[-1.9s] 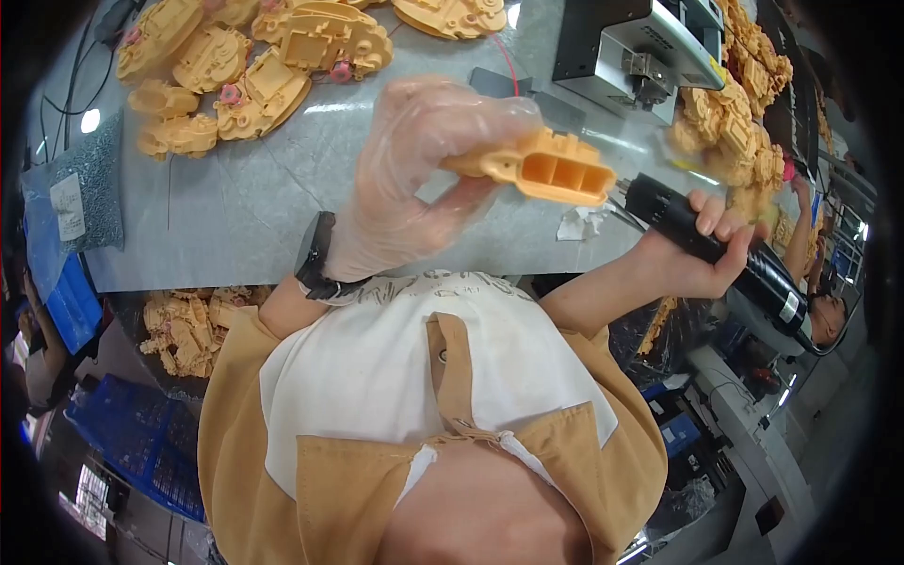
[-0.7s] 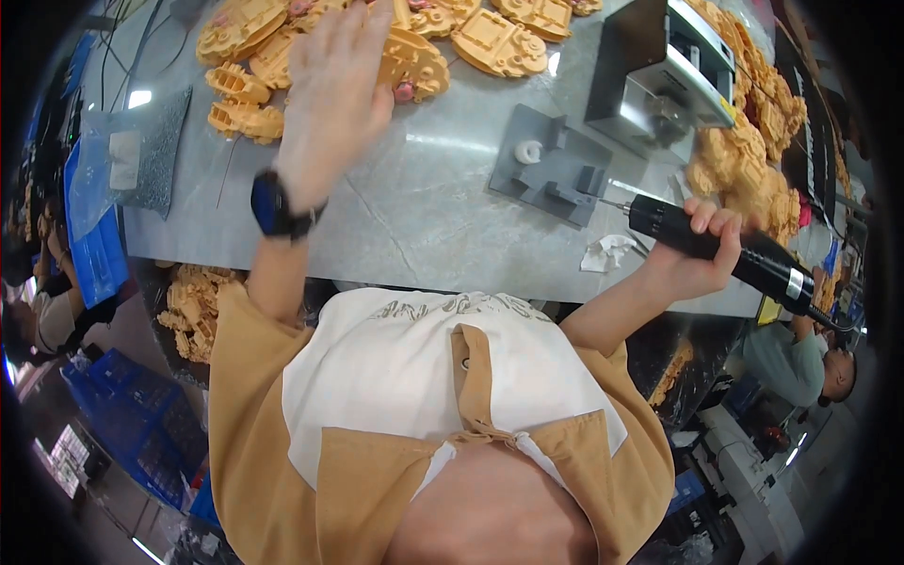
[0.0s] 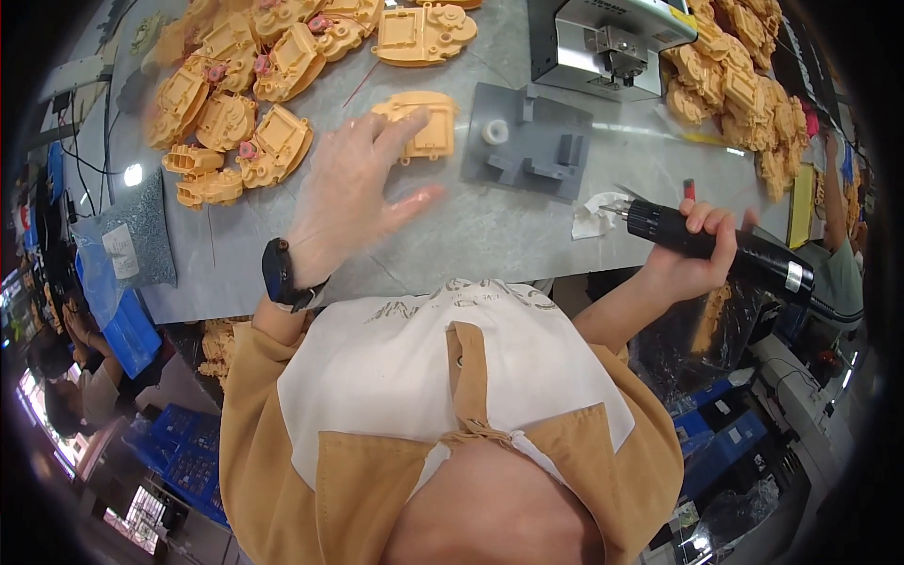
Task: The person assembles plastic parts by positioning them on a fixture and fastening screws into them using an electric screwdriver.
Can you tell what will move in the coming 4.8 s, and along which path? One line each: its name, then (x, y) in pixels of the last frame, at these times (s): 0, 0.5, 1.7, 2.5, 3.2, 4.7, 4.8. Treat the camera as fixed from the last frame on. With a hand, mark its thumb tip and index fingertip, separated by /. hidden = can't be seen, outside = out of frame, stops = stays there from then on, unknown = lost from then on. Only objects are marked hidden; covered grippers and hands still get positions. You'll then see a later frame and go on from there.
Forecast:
black electric screwdriver: (720, 246) (719, 243) (748, 68) (734, 79) (725, 100) (667, 171) (662, 165)
orange plastic housing: (414, 126) (363, 136) (475, 138) (477, 137) (478, 135) (494, 133) (491, 135)
gray plastic fixture: (527, 141) (527, 141) (490, 138) stops
left hand: (407, 186)/(422, 122) (391, 163)/(367, 90) (472, 178)/(453, 85) unknown
right hand: (731, 224)/(751, 205) (725, 222)/(747, 204) (718, 26)/(732, 24) (672, 36)/(712, 33) (676, 51)/(717, 50) (582, 128)/(656, 88) (566, 122)/(636, 81)

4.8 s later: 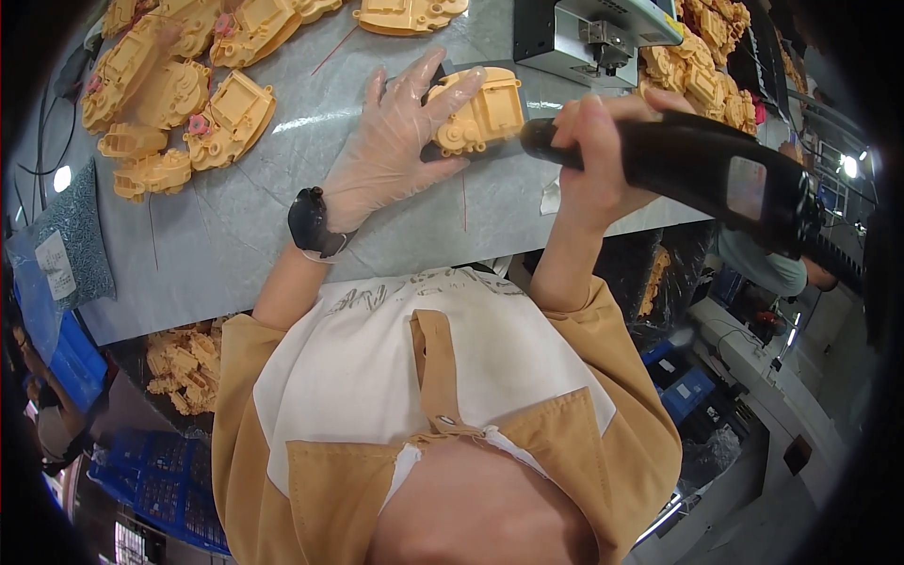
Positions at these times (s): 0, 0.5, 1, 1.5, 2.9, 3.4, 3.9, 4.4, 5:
black electric screwdriver: (671, 155) (668, 151) (664, 152) (657, 140) (624, 167) (609, 167) (721, 71) (738, 95) (693, 127)
left hand: (458, 155)/(483, 77) (458, 155)/(486, 79) (458, 157)/(486, 80) (456, 154)/(488, 79) (453, 161)/(468, 78) (455, 158)/(472, 79) (452, 161)/(468, 82) stops
right hand: (587, 107)/(654, 81) (590, 99)/(659, 86) (597, 103)/(667, 91) (569, 96)/(643, 95) (530, 128)/(605, 87) (479, 136)/(540, 104) (686, 32)/(727, 44) (700, 39)/(739, 55) (622, 72)/(693, 51)

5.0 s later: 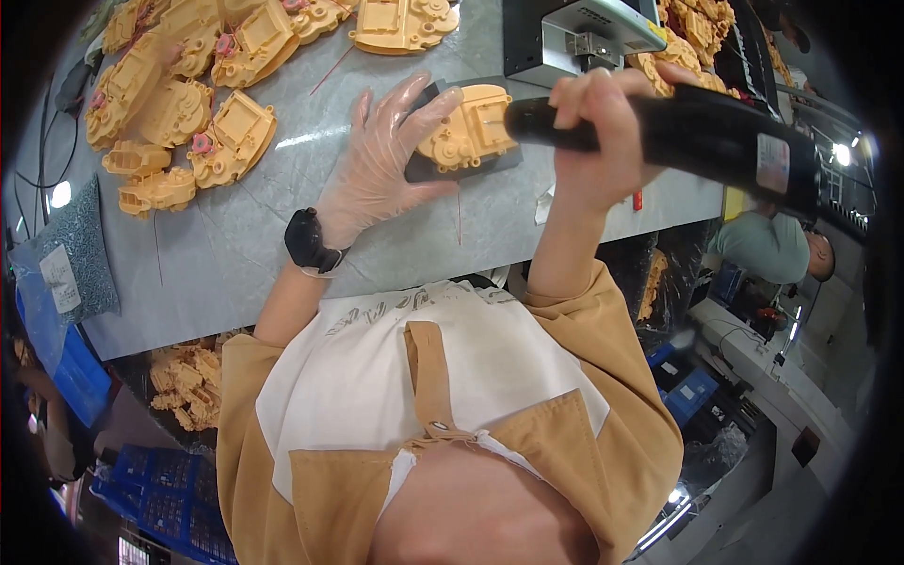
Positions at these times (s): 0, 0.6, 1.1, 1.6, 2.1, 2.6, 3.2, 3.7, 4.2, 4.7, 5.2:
black electric screwdriver: (671, 133) (593, 49) (593, 91) (717, 229) (680, 195) (676, 212) (673, 219) (663, 212) (668, 223) (669, 225) (726, 153)
orange plastic housing: (466, 129) (459, 129) (460, 130) (193, 278) hidden hidden hidden hidden hidden hidden hidden
orange plastic housing: (157, 192) (157, 192) (157, 192) (157, 192) (160, 196) (431, 88) (394, 107) (368, 147) (532, 119) (496, 117) (493, 123)
gray plastic fixture: (463, 133) (458, 134) (464, 134) (467, 124) (467, 124) (467, 124) (467, 124) (467, 124) (467, 124) (467, 124) (484, 128)
left hand: (450, 184)/(454, 95) (448, 174)/(425, 91) (458, 169)/(431, 102) (202, 304)/(211, 251) (155, 224)/(152, 179) (431, 112)/(408, 61) (376, 119)/(436, 38) (378, 155)/(320, 84) (521, 133)/(544, 69) (473, 153)/(521, 87) (476, 155)/(522, 83)
right hand: (600, 86)/(669, 59) (473, 39)/(537, 7) (476, 59)/(532, 34) (756, 231)/(772, 214) (695, 178)/(711, 151) (686, 199)/(702, 170) (678, 199)/(689, 177) (666, 194)/(676, 170) (668, 204)/(681, 183) (666, 205)/(681, 187) (723, 114)/(746, 111)

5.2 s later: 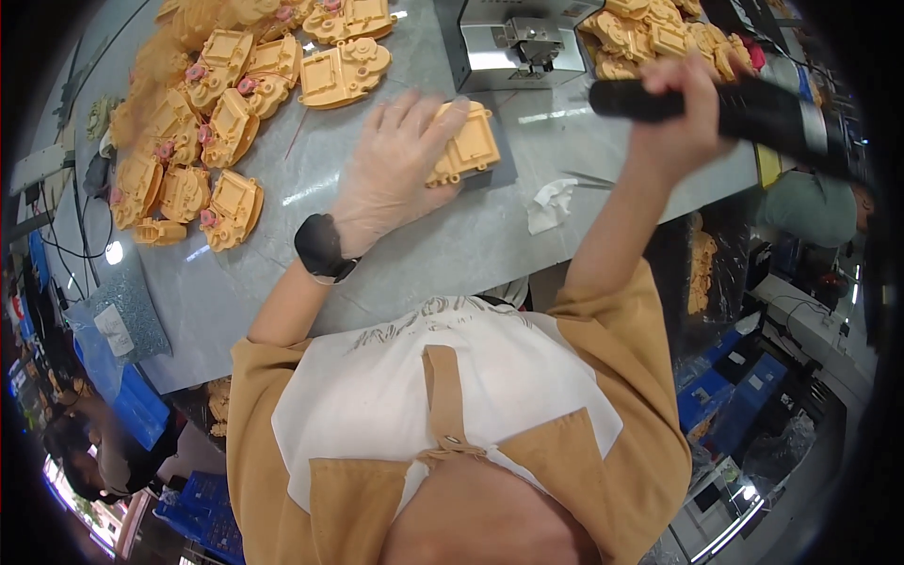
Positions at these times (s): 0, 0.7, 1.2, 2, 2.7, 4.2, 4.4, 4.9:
black electric screwdriver: (713, 107) (674, 124) (654, 59) (573, 155) (579, 177) (533, 180) (609, 122) (648, 90)
orange plastic housing: (452, 144) (425, 164) (429, 166) (421, 167) (430, 161) (465, 150) (430, 154) (433, 162)
gray plastic fixture: (460, 147) (436, 164) stops
left hand: (449, 178)/(467, 96) (436, 210)/(408, 134) (440, 205)/(412, 129) (429, 211)/(406, 143) (428, 206)/(414, 139) (468, 187)/(464, 111) (450, 209)/(430, 127) (428, 205)/(406, 134)
right hand: (690, 58)/(724, 47) (610, 65)/(681, 48) (582, 25)/outside (482, 137)/(536, 72) (521, 144)/(583, 89) (476, 157)/(544, 124) (596, 112)/(616, 81) (589, 48)/(646, 20)

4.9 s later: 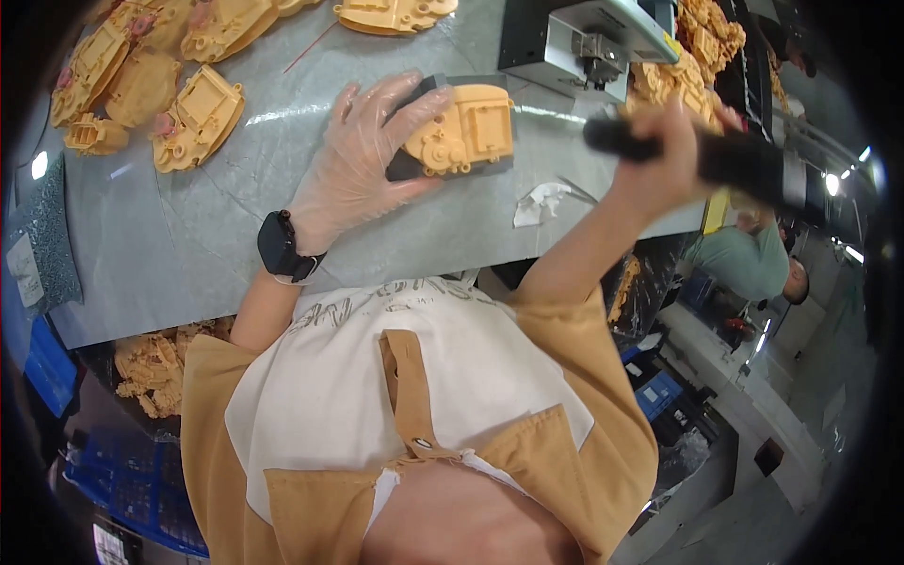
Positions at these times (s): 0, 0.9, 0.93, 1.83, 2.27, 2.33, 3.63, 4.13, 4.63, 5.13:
black electric screwdriver: (699, 155) (608, 192) (608, 192) (722, 124) (676, 206) (666, 186) (682, 162) (702, 235) (676, 216) (668, 225)
orange plastic housing: (459, 130) (459, 127) (459, 128) (461, 134) (454, 129) (453, 128) (452, 117) (187, 226) hidden hidden
orange plastic housing: (198, 120) (198, 120) (198, 120) (198, 120) (198, 120) (198, 120) (198, 120) (198, 120) (205, 116) (434, 152)
left hand: (428, 172)/(446, 92) (442, 184)/(463, 114) (442, 183)/(463, 114) (446, 201)/(455, 107) (443, 193)/(422, 84) (442, 190)/(423, 88) (433, 153)/(408, 80) (178, 255)/(192, 197) (195, 160)/(182, 98) (387, 166)/(352, 121)
right hand: (675, 103)/(721, 104) (535, 147)/(621, 112) (529, 144)/(616, 113) (709, 75)/(750, 99) (637, 141)/(712, 129) (613, 119)/(698, 104) (688, 137)/(696, 98) (738, 229)/(755, 215) (693, 195)/(716, 174) (678, 207)/(697, 186)

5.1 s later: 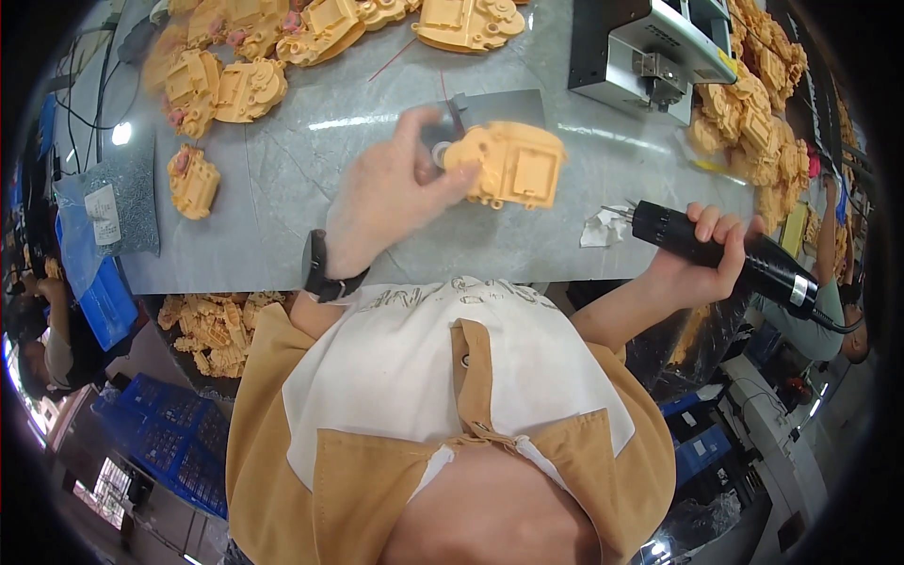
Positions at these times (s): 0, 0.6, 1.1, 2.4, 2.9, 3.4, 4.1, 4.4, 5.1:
black electric screwdriver: (727, 254) (722, 246) (779, 177) (695, 215) (770, 220) (735, 224) (685, 220) stops
orange plastic housing: (506, 164) (502, 144) (524, 139) (532, 147) (534, 148) (533, 146) (526, 147) stops
left hand: (463, 173)/(433, 129) (492, 193)/(515, 103) (522, 190)/(561, 111) (516, 192)/(539, 116) (515, 192)/(539, 115) (508, 193)/(526, 112) (508, 202)/(517, 167) (507, 194)/(510, 181) (510, 198)/(505, 184)
right hand: (737, 235)/(757, 215) (734, 227)/(754, 210) (769, 124)/(807, 138) (609, 152)/(687, 157) (752, 163)/(798, 157) (702, 166)/(762, 157) (667, 196)/(733, 148) (671, 195)/(729, 142) (684, 195)/(740, 146)

